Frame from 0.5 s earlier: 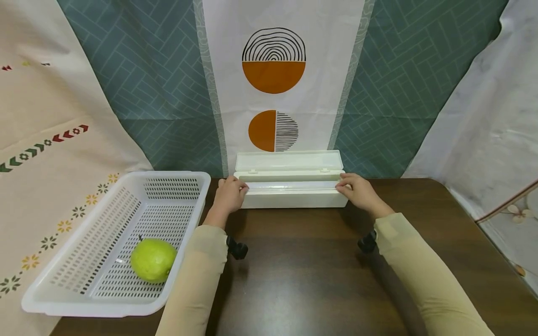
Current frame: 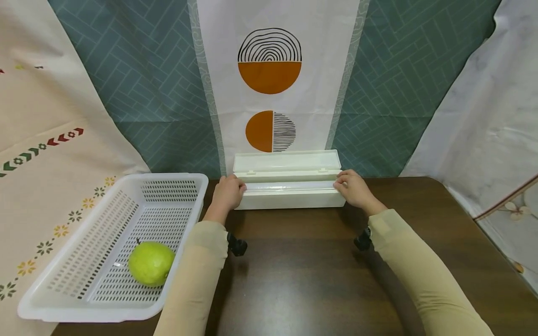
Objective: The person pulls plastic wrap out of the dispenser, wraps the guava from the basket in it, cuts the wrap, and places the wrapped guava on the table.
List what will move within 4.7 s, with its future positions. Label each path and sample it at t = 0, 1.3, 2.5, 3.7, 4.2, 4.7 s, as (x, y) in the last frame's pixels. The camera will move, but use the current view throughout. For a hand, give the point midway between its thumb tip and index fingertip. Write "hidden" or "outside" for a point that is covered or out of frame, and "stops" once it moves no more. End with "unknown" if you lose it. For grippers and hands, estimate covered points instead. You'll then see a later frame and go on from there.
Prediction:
left hand: (242, 188) (244, 189) (239, 185) (239, 181) stops
right hand: (334, 186) (334, 184) (338, 181) (341, 177) stops

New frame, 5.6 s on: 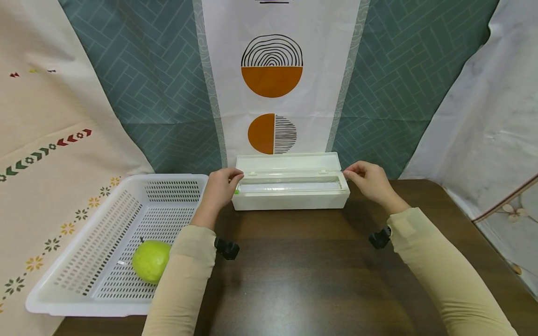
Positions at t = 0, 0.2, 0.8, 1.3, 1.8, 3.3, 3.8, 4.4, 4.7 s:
left hand: (240, 175) (240, 175) (240, 173) (239, 173) (239, 172) (238, 168) stops
right hand: (343, 173) (344, 173) (344, 172) (345, 170) (346, 169) (348, 164) stops

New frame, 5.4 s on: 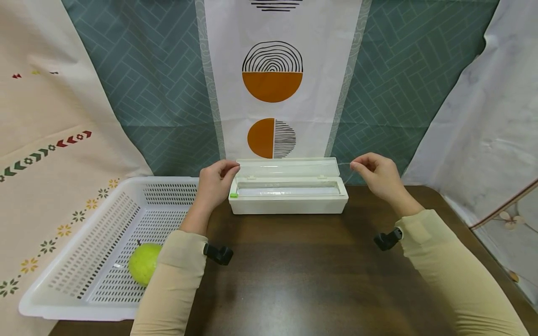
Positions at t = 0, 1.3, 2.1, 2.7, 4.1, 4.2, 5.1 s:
right hand: (350, 165) (353, 163) (355, 160) (356, 159) (360, 155) stops

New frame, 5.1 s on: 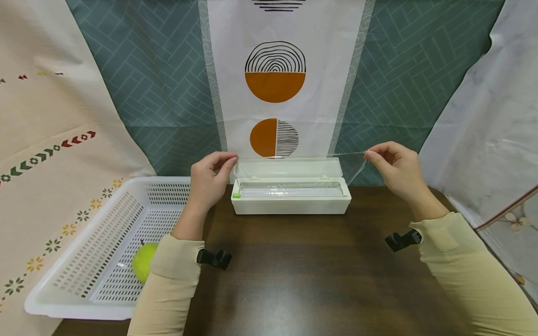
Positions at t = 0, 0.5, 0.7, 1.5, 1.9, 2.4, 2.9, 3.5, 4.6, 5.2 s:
left hand: (233, 158) (233, 158) (233, 157) (231, 156) (230, 155) stops
right hand: (365, 153) (367, 153) (368, 152) (370, 151) (372, 149) (374, 148) (378, 147) (382, 147) (388, 143) (390, 145)

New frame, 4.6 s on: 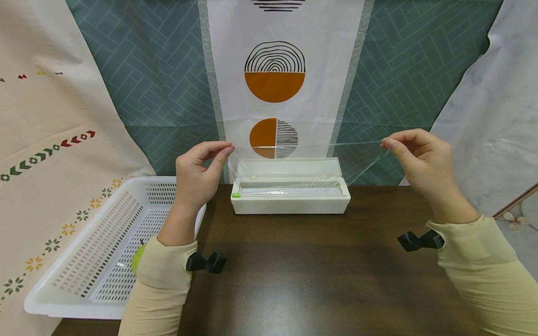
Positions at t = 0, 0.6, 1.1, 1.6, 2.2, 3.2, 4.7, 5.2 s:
clear plastic wrap: (298, 165) (299, 168) (299, 174) (300, 180) (300, 190) (301, 200) (300, 210) (298, 214)
left hand: (229, 148) (229, 151) (229, 154) (231, 162) (234, 168) (239, 181) (249, 199) (248, 201)
right hand: (386, 142) (389, 145) (386, 152) (386, 160) (379, 169) (367, 183) (358, 201) (354, 208)

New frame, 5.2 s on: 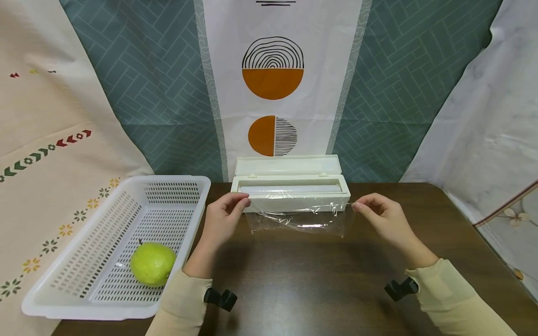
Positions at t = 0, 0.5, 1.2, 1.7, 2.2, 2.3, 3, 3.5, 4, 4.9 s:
clear plastic wrap: (298, 213) (297, 215) (297, 215) (297, 218) (297, 221) (297, 222) (298, 229) (298, 233) stops
left hand: (246, 200) (249, 206) (248, 210) (250, 216) (254, 223) (255, 224) (260, 242) (260, 249) (259, 252) (254, 256)
right hand: (354, 206) (351, 211) (351, 215) (351, 218) (350, 222) (349, 223) (345, 233) (343, 244) (344, 251) (347, 262)

